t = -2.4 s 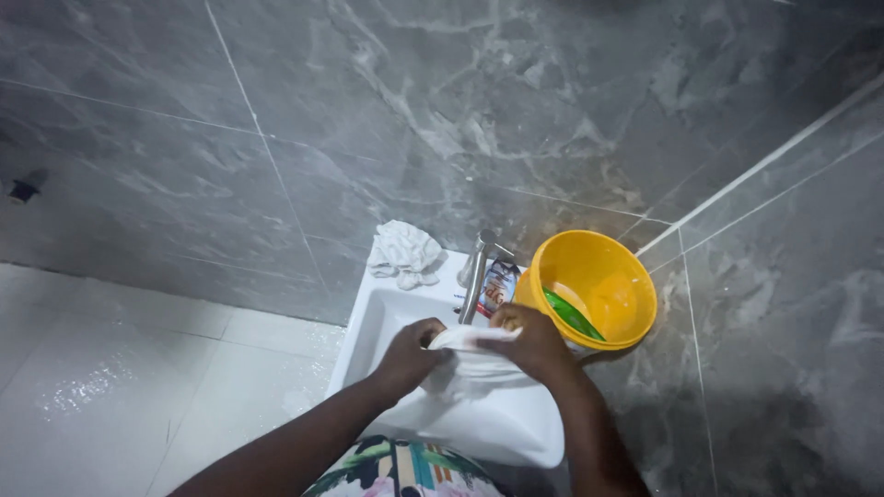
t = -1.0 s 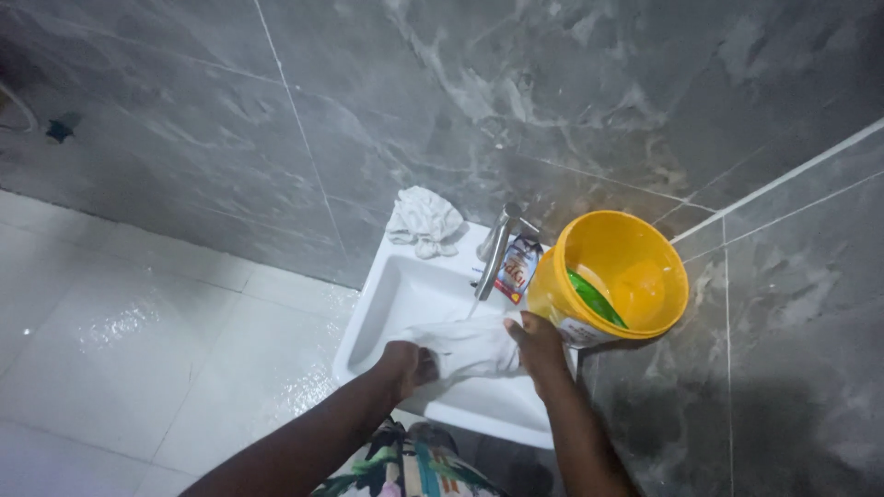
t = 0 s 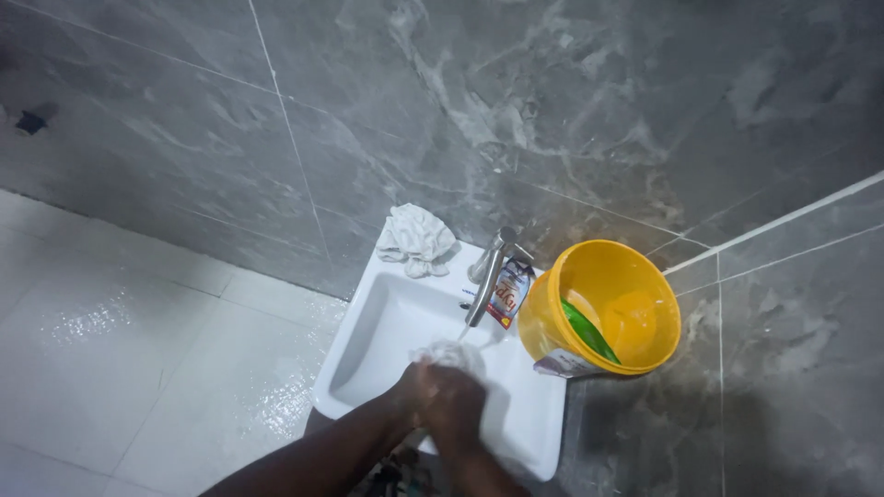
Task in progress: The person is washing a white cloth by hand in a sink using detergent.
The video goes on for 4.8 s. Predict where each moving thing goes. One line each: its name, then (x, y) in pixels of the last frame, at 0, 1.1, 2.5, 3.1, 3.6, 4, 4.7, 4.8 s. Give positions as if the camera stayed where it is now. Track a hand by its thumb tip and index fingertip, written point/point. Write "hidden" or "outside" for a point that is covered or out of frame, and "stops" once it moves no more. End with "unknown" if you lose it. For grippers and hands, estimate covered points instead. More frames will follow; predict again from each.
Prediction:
wet white cloth: (449, 359) (473, 348) (441, 398) (447, 385) (444, 371) (426, 387) (462, 383) (461, 381)
left hand: (445, 359)/(453, 367) (464, 312)/(486, 323) (446, 355)/(461, 365) (445, 345)/(458, 372) (433, 337)/(442, 343) (445, 345)/(457, 359) (459, 348)/(472, 359) (454, 346)/(471, 354)
right hand: (421, 363)/(427, 383) (513, 278)/(518, 264) (436, 344)/(441, 359) (458, 332)/(463, 355) (464, 388)/(458, 377) (421, 366)/(425, 365) (476, 339)/(479, 359) (478, 344)/(488, 364)

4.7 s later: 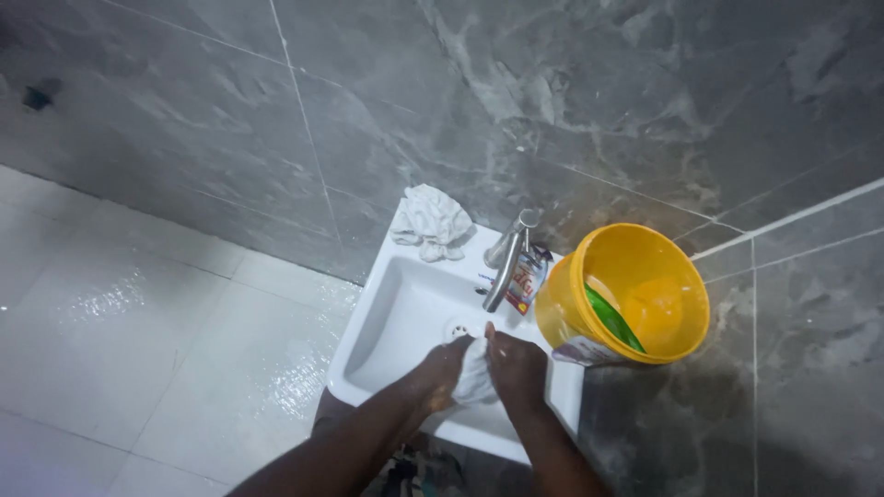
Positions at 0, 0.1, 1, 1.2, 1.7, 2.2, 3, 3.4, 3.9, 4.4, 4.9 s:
wet white cloth: (474, 373) (473, 371) (444, 377) (477, 396) (469, 398) (477, 381) (448, 385) (455, 415) (479, 389) (476, 360) (466, 362)
left hand: (471, 337)/(484, 349) (465, 335)/(483, 344) (462, 347)/(463, 354) (477, 372)/(477, 365) (472, 363)/(478, 372) (487, 368)/(472, 375) (463, 335)/(481, 346) (485, 369)/(487, 352) (488, 346)/(507, 363) (478, 357)/(490, 366) (458, 329)/(477, 330)
right hand: (489, 329)/(492, 349) (491, 334)/(501, 353) (433, 374)/(432, 368) (490, 340)/(491, 351) (472, 343)/(472, 347) (493, 337)/(503, 341) (431, 380)/(439, 367) (466, 353)/(469, 366) (501, 334)/(506, 363) (506, 331)/(508, 343) (506, 350)/(490, 350)

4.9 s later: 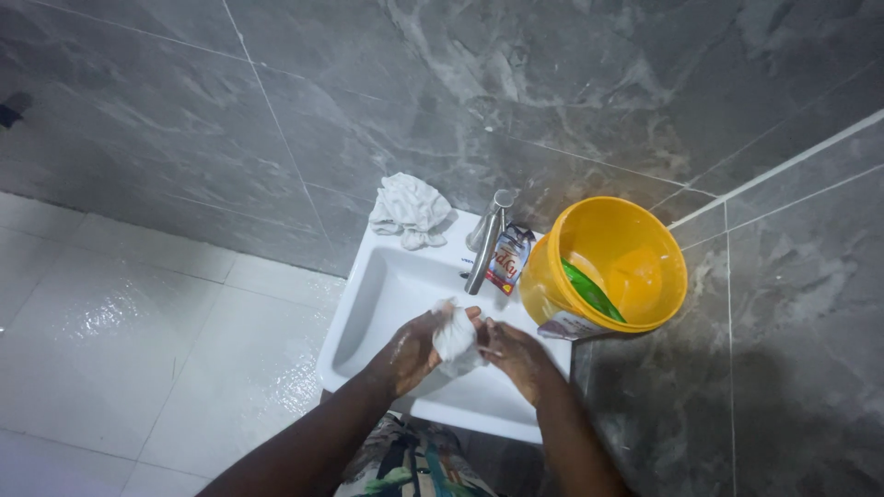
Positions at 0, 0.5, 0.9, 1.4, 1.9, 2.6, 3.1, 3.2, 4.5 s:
wet white cloth: (456, 340) (466, 341) (454, 372) (459, 359) (455, 332) (456, 338) (468, 355) (471, 348) (493, 339)
left hand: (444, 306)/(464, 306) (422, 321)/(444, 326) (470, 334)/(486, 342) (479, 329)/(489, 340) (401, 287)/(414, 300) (462, 307)/(480, 324) (470, 313)/(485, 328) (470, 314)/(486, 328) (441, 319)/(455, 290)
right hand: (496, 324)/(481, 326) (501, 317)/(500, 331) (440, 347)/(447, 345) (463, 319)/(467, 332) (491, 344)/(510, 340) (446, 322)/(449, 323) (473, 314)/(476, 322) (485, 307)/(486, 321) (561, 349)/(572, 325)

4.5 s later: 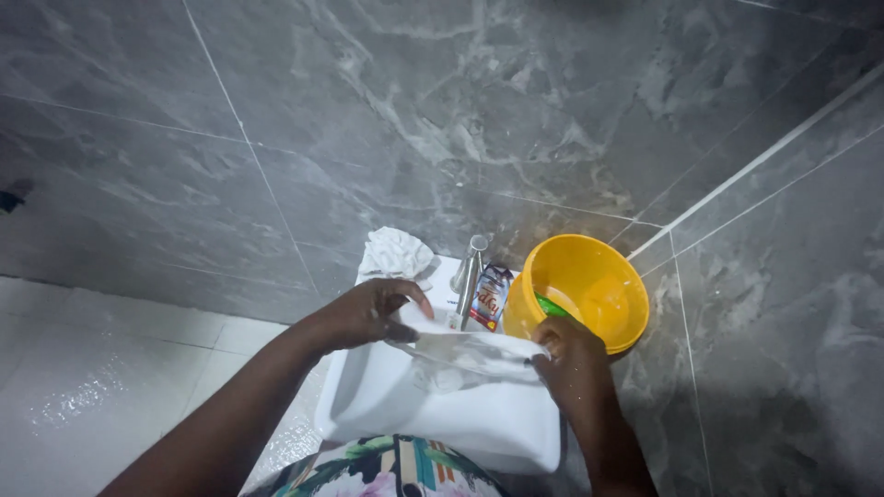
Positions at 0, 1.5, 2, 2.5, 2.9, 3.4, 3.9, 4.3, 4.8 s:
wet white cloth: (467, 355) (446, 355) (433, 386) (454, 372) (459, 367) (458, 360) (451, 351) (431, 333) (437, 355)
left hand: (419, 333)/(430, 310) (426, 300)/(446, 299) (459, 305)/(471, 314) (468, 301)/(489, 311) (466, 298)/(490, 305) (460, 301)/(484, 309) (478, 347)/(479, 333) (435, 271)/(447, 281) (435, 308)/(459, 299)
right hand: (528, 366)/(536, 344) (533, 322)/(530, 322) (424, 299)/(434, 315) (461, 287)/(462, 310) (463, 285)/(466, 309) (464, 284)/(464, 315) (494, 266)/(476, 301) (454, 354)/(455, 352) (406, 327)/(405, 323)

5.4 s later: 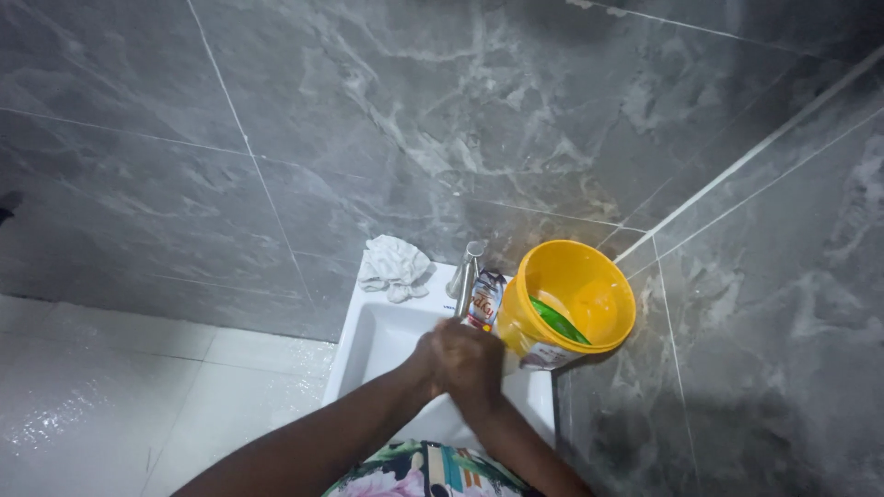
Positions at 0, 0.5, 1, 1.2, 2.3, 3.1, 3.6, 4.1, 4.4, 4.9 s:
wet white cloth: (449, 372) (450, 383) (441, 377) (447, 375) (451, 399) (457, 369) (445, 366) (438, 381) (451, 396) (456, 389)
left hand: (464, 332)/(476, 334) (460, 334)/(479, 346) (447, 340)/(447, 344) (441, 327)/(437, 336) (452, 339)/(468, 349) (461, 334)/(462, 341) (408, 310)/(417, 307) (443, 332)/(463, 331) (451, 328)/(468, 338) (450, 335)/(466, 340)
right hand: (457, 319)/(457, 331) (458, 316)/(459, 335) (475, 363)/(482, 374) (474, 360)/(472, 359) (440, 349)/(442, 352) (469, 344)/(462, 347) (482, 376)/(483, 369) (410, 361)/(419, 362) (454, 327)/(453, 335) (459, 337)/(461, 335)

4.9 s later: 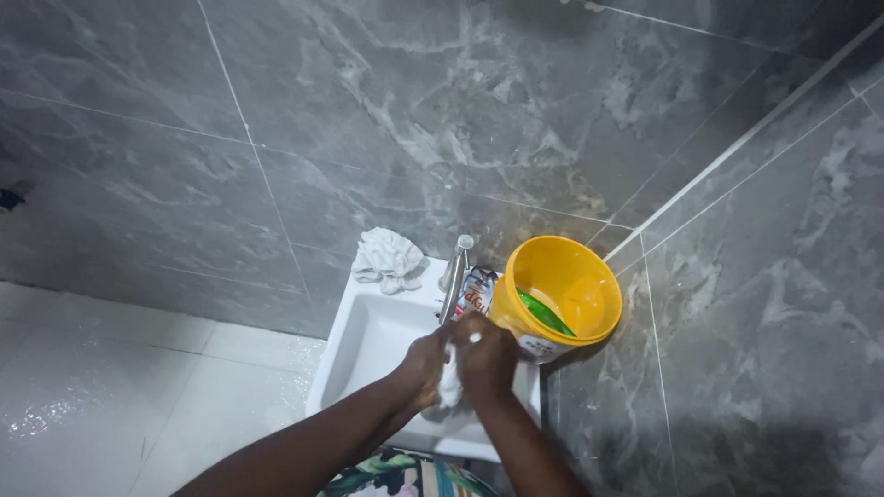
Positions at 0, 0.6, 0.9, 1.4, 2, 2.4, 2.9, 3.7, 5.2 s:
wet white cloth: (450, 378) (443, 379) (446, 360) (423, 352) (428, 415) (447, 373) (448, 356) (450, 352) (455, 348)
left hand: (446, 326)/(462, 331) (470, 341)/(474, 356) (444, 322)/(451, 333) (429, 314)/(442, 320) (436, 326)/(450, 340) (445, 316)/(461, 331) (433, 308)/(424, 331) (444, 317)/(460, 318) (472, 317)/(478, 318)
right hand: (453, 325)/(456, 324) (475, 301)/(465, 319) (471, 346)/(468, 341) (404, 333)/(419, 322) (424, 329)/(432, 346) (471, 306)/(467, 326) (464, 365)/(458, 340) (432, 328)/(436, 324) (481, 312)/(473, 324)

